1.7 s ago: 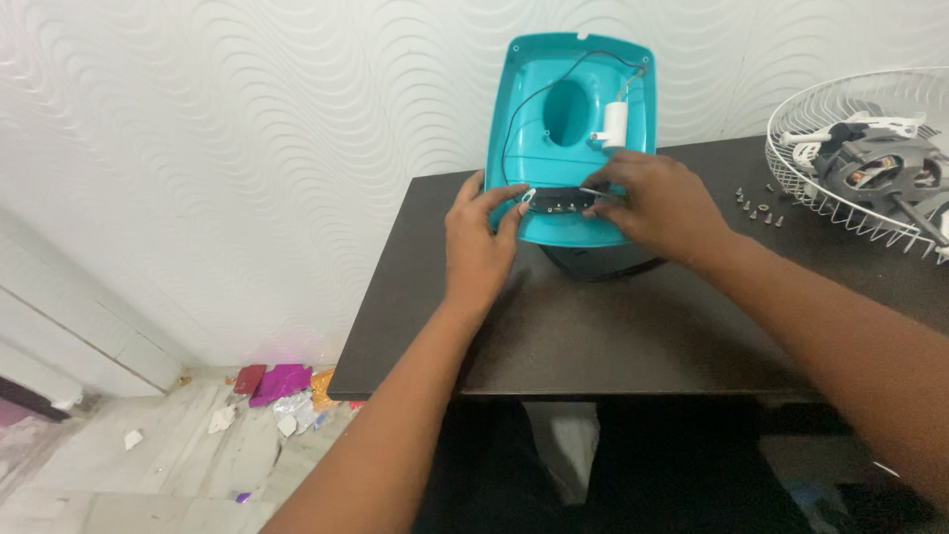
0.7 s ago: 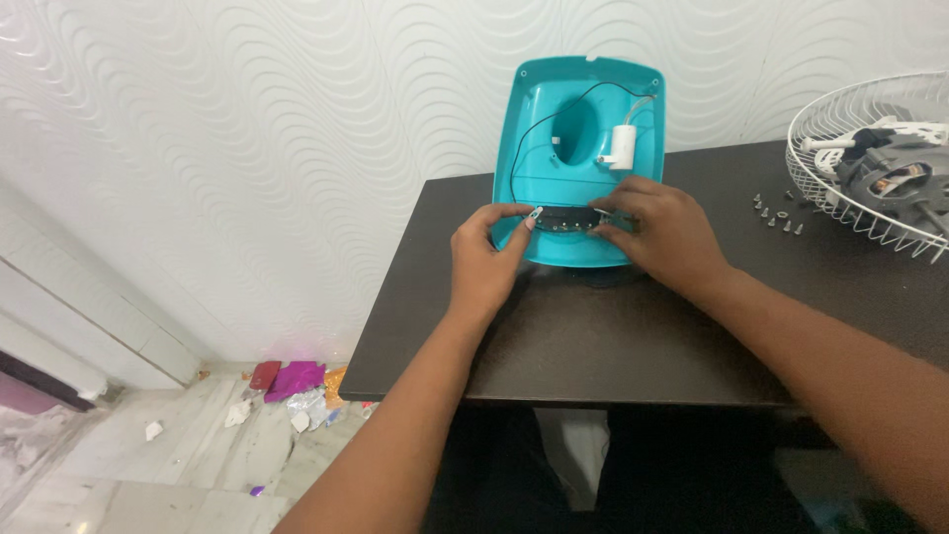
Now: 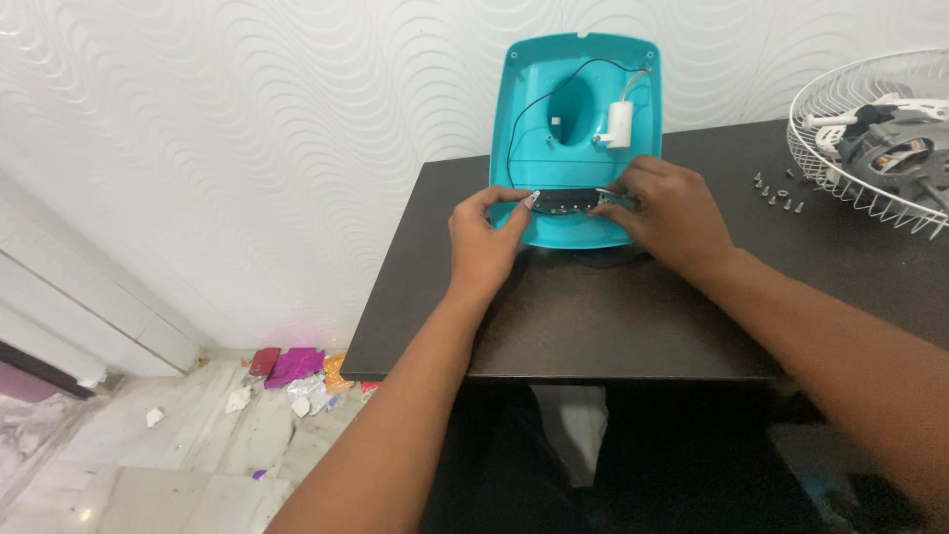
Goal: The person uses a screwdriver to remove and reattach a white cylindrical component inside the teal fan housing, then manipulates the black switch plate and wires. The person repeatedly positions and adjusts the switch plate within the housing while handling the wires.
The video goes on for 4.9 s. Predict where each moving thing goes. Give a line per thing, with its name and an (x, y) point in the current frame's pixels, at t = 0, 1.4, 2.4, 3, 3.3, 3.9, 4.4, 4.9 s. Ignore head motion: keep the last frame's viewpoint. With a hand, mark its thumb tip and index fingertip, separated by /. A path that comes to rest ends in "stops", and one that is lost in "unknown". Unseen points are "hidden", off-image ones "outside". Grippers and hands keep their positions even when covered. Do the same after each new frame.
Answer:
teal fan housing: (577, 139) (585, 147) (600, 143) (594, 145) (593, 146) (603, 143) stops
black switch plate: (566, 200) (577, 215) (590, 213) (592, 216) (597, 212) (600, 203) stops
yellow-handled screwdriver: (617, 196) (606, 224) (615, 205) (612, 223) (617, 198) (627, 194) (620, 185) (640, 185)
left hand: (530, 201)/(528, 198) (537, 232)/(524, 169) (544, 236)/(513, 133) (547, 237)/(505, 132) (549, 238)/(507, 133) (556, 233)/(517, 126) (561, 233)/(514, 126) (563, 239)/(528, 137)
right hand: (596, 213)/(616, 194) (602, 228)/(601, 199) (603, 226)/(593, 198) (610, 230)/(598, 202) (617, 223)/(598, 198) (611, 214)/(608, 186) (620, 216)/(593, 190) (624, 209)/(615, 162)

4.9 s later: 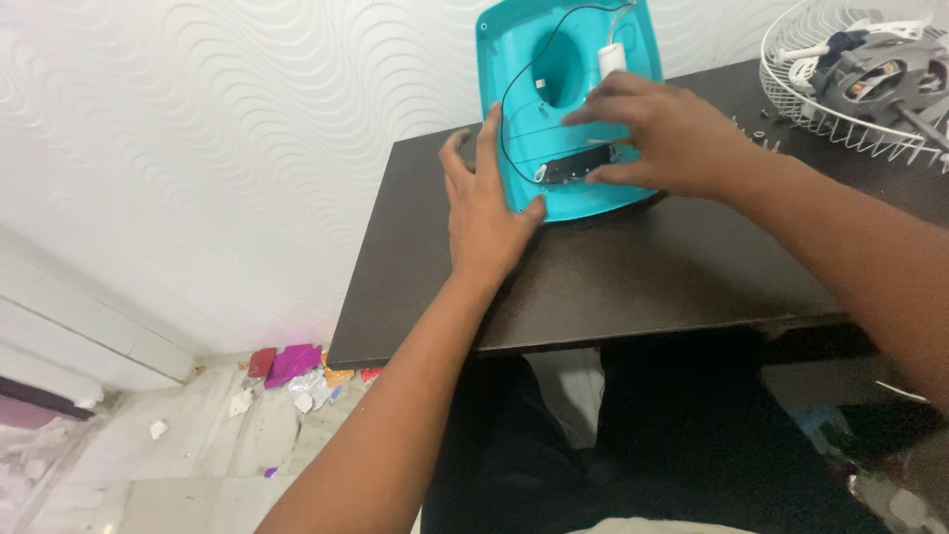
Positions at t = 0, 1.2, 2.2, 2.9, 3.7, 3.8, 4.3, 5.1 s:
teal fan housing: (571, 104) (568, 90) (573, 96) (572, 100) (572, 110) (571, 110) (553, 103) (551, 109)
black switch plate: (574, 166) (592, 159) (572, 158) (572, 148) (576, 150) (574, 150) (558, 135) (558, 135)
yellow-handled screwdriver: (611, 144) (652, 132) (668, 113) (598, 144) (628, 136) (625, 136) (657, 177) (647, 179)
left hand: (540, 208)/(493, 106) (586, 176)/(601, 150) (523, 140)/(531, 149) (523, 142)/(530, 136) (523, 143)/(528, 134) (522, 142)/(526, 132) (510, 139)/(514, 127) (507, 139)/(513, 127)
right hand: (598, 171)/(584, 123) (624, 150)/(639, 151) (632, 126)/(647, 117) (576, 169)/(574, 135) (615, 160)/(616, 115) (619, 149)/(620, 123) (608, 100)/(607, 131) (602, 137)/(597, 137)

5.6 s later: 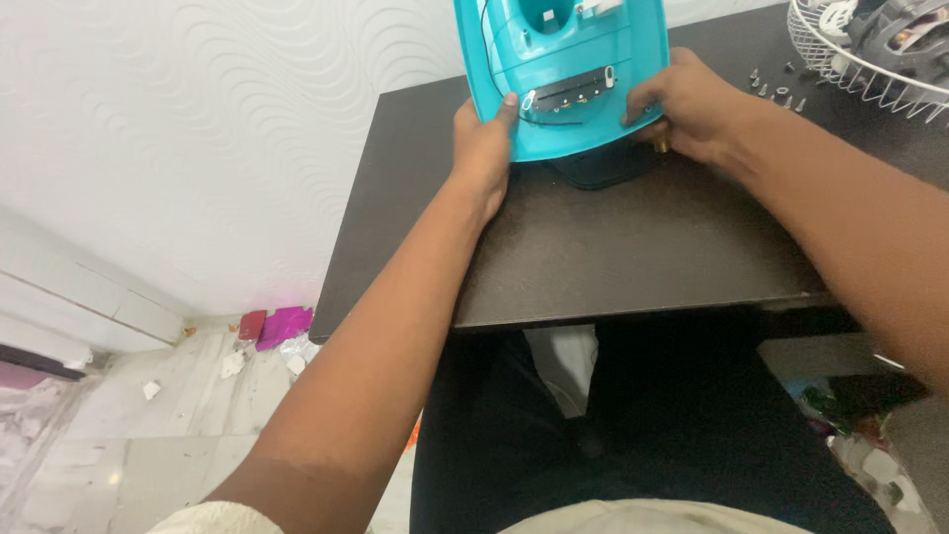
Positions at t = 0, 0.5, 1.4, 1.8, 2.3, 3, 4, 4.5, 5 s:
teal fan housing: (565, 62) (556, 45) (559, 31) (572, 50) (572, 50) (586, 45) (591, 54) (591, 46) (591, 46)
black switch plate: (568, 90) (582, 86) (577, 66) (566, 74) (598, 56) (605, 64) (596, 98) (602, 86) (602, 86)
yellow-handled screwdriver: (661, 142) (657, 140) (671, 71) (656, 17) (660, 89) (696, 86) hidden hidden hidden
thin black wire: (485, 42) (485, 42) (485, 42) (485, 42) (485, 42) (485, 42) (485, 42) (485, 42) outside
left hand: (513, 96)/(512, 86) (589, 120)/(588, 59) (587, 88)/(583, 43) (574, 86)/(573, 19) (526, 84)/(539, 10) (560, 125)/(526, 103) (554, 130)/(527, 107) (546, 107)/(529, 75) outside
right hand: (626, 110)/(625, 94) (617, 109)/(613, 92) (616, 75)/(621, 70) (621, 13)/(632, 32) (624, 12)/(618, 42) (610, 73)/(619, 40) (620, 100)/(626, 73) (606, 103)/(617, 68) (605, 107)/(611, 74)

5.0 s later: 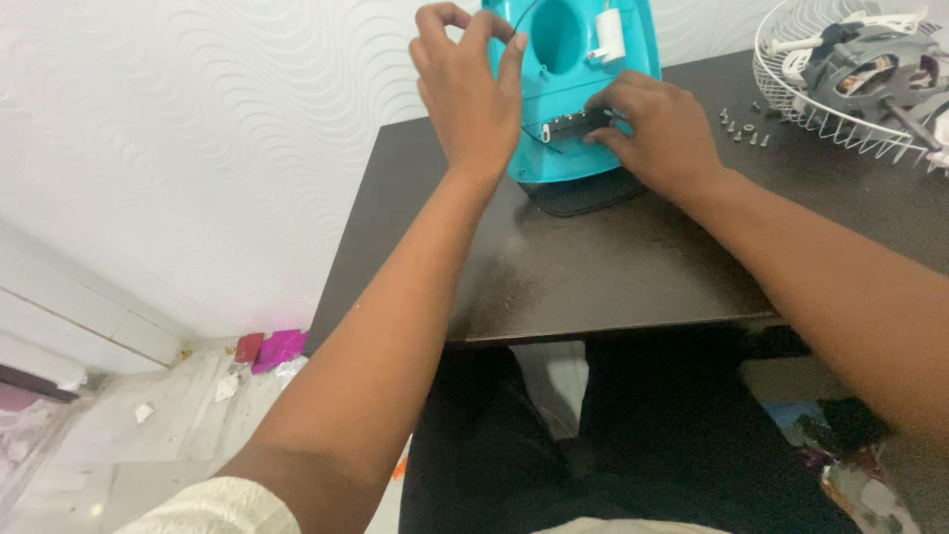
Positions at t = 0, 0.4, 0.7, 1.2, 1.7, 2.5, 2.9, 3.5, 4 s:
black switch plate: (575, 125) (574, 126) (560, 151) (560, 151) (560, 151) (560, 151) (560, 151) (577, 163) (593, 153)
yellow-handled screwdriver: hidden hidden hidden hidden hidden (633, 186) (644, 156) (664, 148) (665, 150)
white cylindrical capacitor: (609, 34) (609, 34) (609, 34) (603, 18) (570, 39) (558, 53) stops
thin black wire: (519, 30) (561, 61) (494, 25) (494, 28) (491, 39) (547, 110) (590, 108) stops
left hand: (522, 42)/(506, 39) (526, 13)/(526, 2) (498, 36)/(504, 43) (493, 48)/(498, 35) (501, 44)/(500, 39) (531, 45)/(531, 65) (554, 79)/(543, 78) (566, 168)/(566, 151) (572, 163)/(564, 148)
right hand: (590, 139)/(595, 110) (593, 140)/(597, 111) (621, 96)/(615, 69) (595, 32)/(621, 15) (590, 56)/(569, 33) (570, 124)/(559, 140) (597, 95)/(601, 106) (606, 93)/(614, 96) (611, 89)/(616, 91)

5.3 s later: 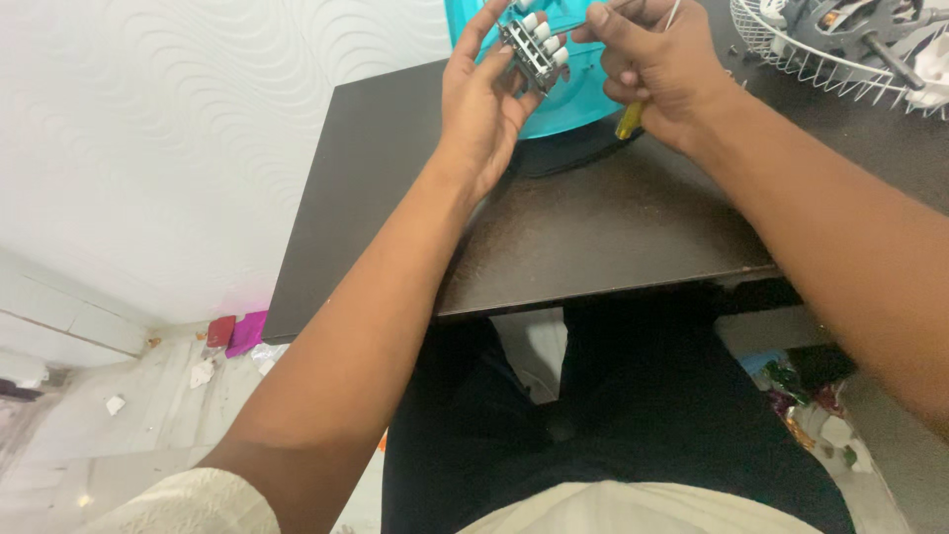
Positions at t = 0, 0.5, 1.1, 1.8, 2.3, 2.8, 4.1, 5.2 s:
black switch plate: (532, 53) (530, 57) (532, 54) (567, 68) (568, 71) (568, 71) (577, 73) (544, 77)
thin black wire: (575, 27) (576, 32) (578, 33) (596, 35) (598, 44) (596, 47) hidden hidden
left hand: (506, 42)/outside (509, 54)/(500, 2) (507, 51)/(499, 9) (545, 43)/(529, 25) (544, 42)/(514, 49) (545, 44)/(515, 52) (554, 57)/(533, 21) (529, 39)/(541, 27)
right hand: (597, 15)/(595, 33) (573, 50)/(583, 39) (574, 48)/(588, 37) (623, 1)/(653, 27) (617, 6)/(638, 25) outside/(633, 23) (587, 30)/(602, 47) (616, 14)/(649, 29)

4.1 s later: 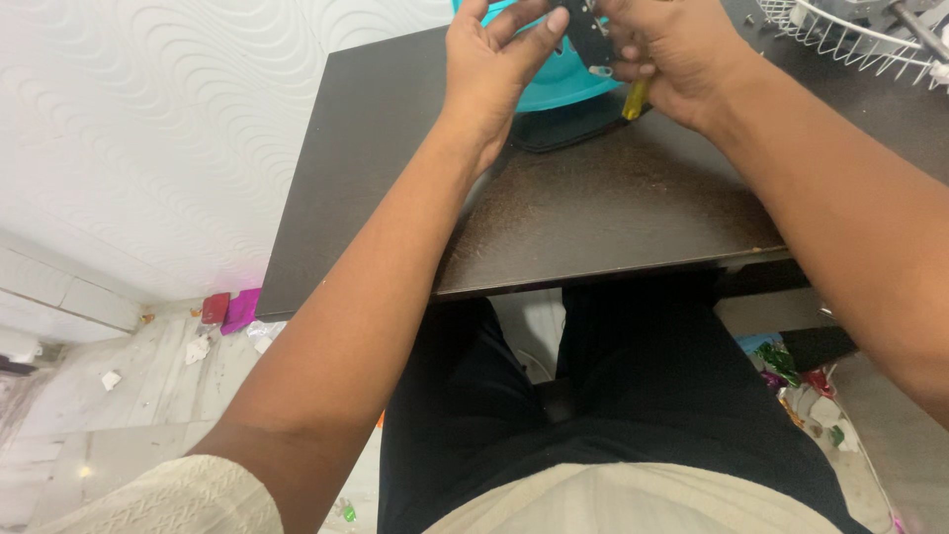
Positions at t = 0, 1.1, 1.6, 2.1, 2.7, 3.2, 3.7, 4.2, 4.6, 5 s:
black switch plate: (587, 33) (551, 36) (511, 31) (498, 32) (515, 19) (515, 12) (527, 10) (532, 10) stops
yellow-handled screwdriver: (638, 92) (648, 77) (642, 85) (636, 93) (628, 102) (627, 90) (634, 75) (648, 68) (643, 76) (635, 81)
left hand: (560, 20)/outside outside outside outside outside (544, 27)/outside (559, 37)/outside stops
right hand: outside/(613, 9) outside outside/(647, 24) unknown

